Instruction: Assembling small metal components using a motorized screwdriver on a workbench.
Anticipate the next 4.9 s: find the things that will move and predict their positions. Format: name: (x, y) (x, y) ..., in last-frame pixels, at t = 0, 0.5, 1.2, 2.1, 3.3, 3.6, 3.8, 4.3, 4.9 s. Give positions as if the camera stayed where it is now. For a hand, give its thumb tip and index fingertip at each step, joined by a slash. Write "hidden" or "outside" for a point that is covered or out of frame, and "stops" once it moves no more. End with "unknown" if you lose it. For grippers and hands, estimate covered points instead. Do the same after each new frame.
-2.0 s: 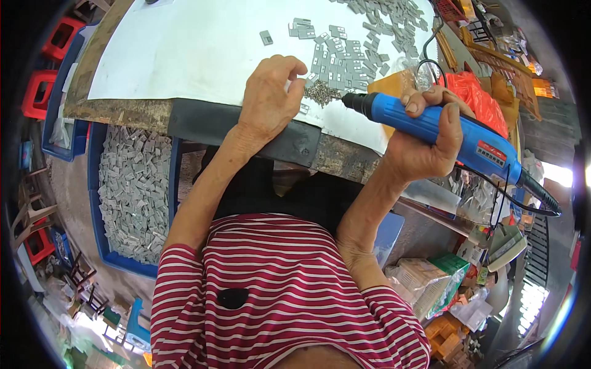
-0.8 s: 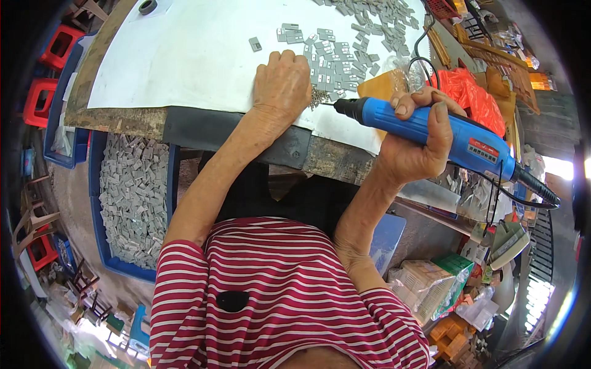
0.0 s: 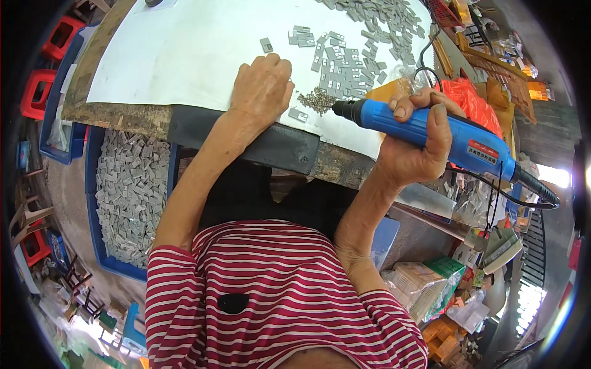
blue electric screwdriver: (436, 132) (404, 81) (366, 45) (358, 42) (349, 22) (340, 19) (324, 17) (342, 20) (347, 25)
left hand: (287, 83)/(282, 78) (279, 91)/(277, 82) (281, 94)/(281, 88) (280, 93)/(279, 85) (278, 94)/(276, 90) (279, 93)/(278, 88) (279, 93)/(281, 88) (283, 96)/(279, 92) (283, 95)/(280, 93)
right hand: (437, 111)/(445, 93) (381, 48)/(389, 34) (312, 23)/(325, 17) (303, 21)/(317, 16) (277, 38)/(277, 32) (266, 38)/(284, 13) (263, 58)/(282, 35) (273, 37)/(275, 31) (275, 48)/(280, 39)

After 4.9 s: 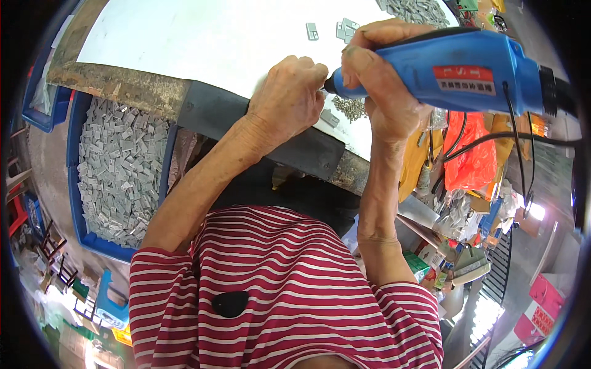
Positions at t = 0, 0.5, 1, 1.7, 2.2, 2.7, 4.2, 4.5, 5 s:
blue electric screwdriver: (441, 71) (451, 136) (457, 199) (461, 148) (464, 163) (466, 169) (464, 169) (466, 172) (465, 179)
left hand: (317, 90)/(314, 87) (316, 87)/(310, 83) (319, 98)/(319, 92) (100, 162)/(97, 155) (263, 105)/(267, 85) (338, 100)/(334, 89) (337, 105)/(338, 95) (331, 98)/(334, 86) (296, 23)/(313, 25)
right hand: (353, 55)/(361, 47) (365, 107)/(401, 72) (414, 181)/(447, 147) (425, 110)/(450, 96) (469, 151)/(484, 128) (477, 165)/(491, 140) (473, 159)/(484, 136) (477, 170)/(486, 142) (469, 173)/(478, 141)

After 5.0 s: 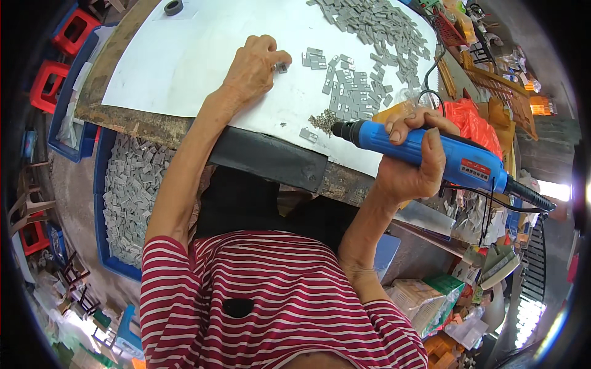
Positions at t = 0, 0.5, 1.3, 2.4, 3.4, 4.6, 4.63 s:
blue electric screwdriver: (434, 152) (430, 145) (380, 79) (374, 70) (357, 54) (420, 134) (418, 133)
small grey metal plate: (282, 66) (289, 101) (295, 110) (297, 111) (294, 111) (286, 112) (283, 111)
left hand: (270, 63)/(285, 61) (284, 100)/(286, 94) (293, 112)/(291, 106) (292, 113)/(290, 105) (290, 111)/(286, 110) (287, 113)/(287, 103) (283, 113)/(284, 102)
right hand: (435, 145)/(435, 111) (428, 125)/(436, 104) (343, 54)/(353, 42) (323, 52)/(325, 47) (287, 64)/(295, 56) (404, 116)/(411, 90) (401, 115)/(409, 91)

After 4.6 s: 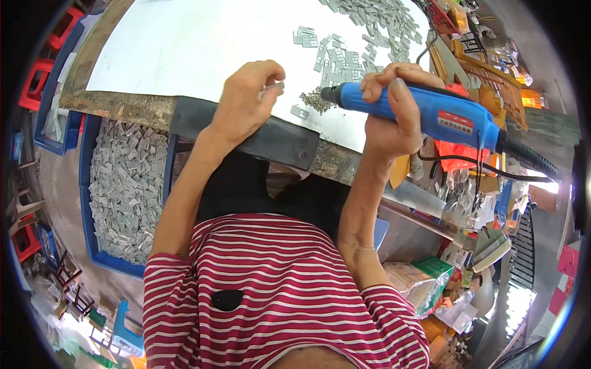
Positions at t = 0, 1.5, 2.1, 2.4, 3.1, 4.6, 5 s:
left hand: (275, 90)/(276, 79) (310, 96)/(314, 84) (308, 94)/(306, 88) stops
right hand: (401, 90)/(409, 67) (424, 81)/(424, 70) (426, 86)/(425, 74) (427, 89)/(425, 74) (423, 91)/(423, 75) (428, 92)/(432, 77) (426, 92)/(429, 78)

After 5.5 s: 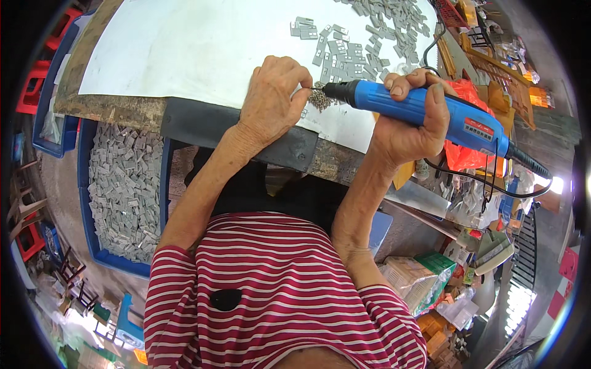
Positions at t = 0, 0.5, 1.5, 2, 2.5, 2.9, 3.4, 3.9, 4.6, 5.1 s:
blue electric screwdriver: (432, 112) (431, 114) (433, 119) (440, 134) (446, 154) (441, 154) (443, 153) (434, 138) (420, 83) (397, 58)
small grey metal plate: hidden hidden hidden hidden hidden (318, 53) (291, 59) (295, 75) (287, 82) (290, 82)
tiny metal screw: (312, 89) (313, 91) (313, 95) (326, 103) (343, 116) (342, 120) (339, 115) (319, 107) (290, 82) (271, 73)
left hand: (304, 93)/(303, 86) (305, 94)/(306, 89) (305, 96)/(308, 92) (300, 95)/(310, 89) (320, 60)/(315, 50) (309, 56)/(313, 47) (281, 61)/(288, 52) (286, 76)/(287, 67) (280, 84)/(278, 78) (284, 84)/(281, 78)
right hand: (437, 96)/(434, 77) (437, 98)/(434, 80) (437, 100)/(432, 84) (445, 115)/(445, 98) (456, 143)/(457, 123) (448, 137)/(454, 124) (452, 139)/(457, 121) (441, 124)/(442, 97) (404, 53)/(407, 39) (359, 22)/(372, 16)

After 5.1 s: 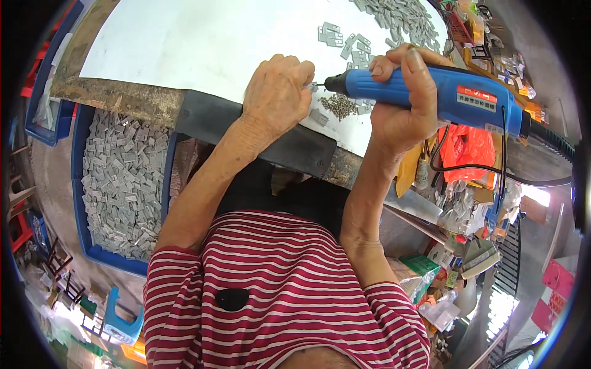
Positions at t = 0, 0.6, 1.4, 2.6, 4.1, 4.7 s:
blue electric screwdriver: (436, 93) (432, 88) (421, 79) (432, 102) (410, 39) (419, 68)
right hand: (411, 54)/(419, 48) (401, 50)/(406, 42) (370, 46)/(373, 38) (366, 81)/(381, 56) (339, 40)/(342, 34) (344, 63)/(355, 38)

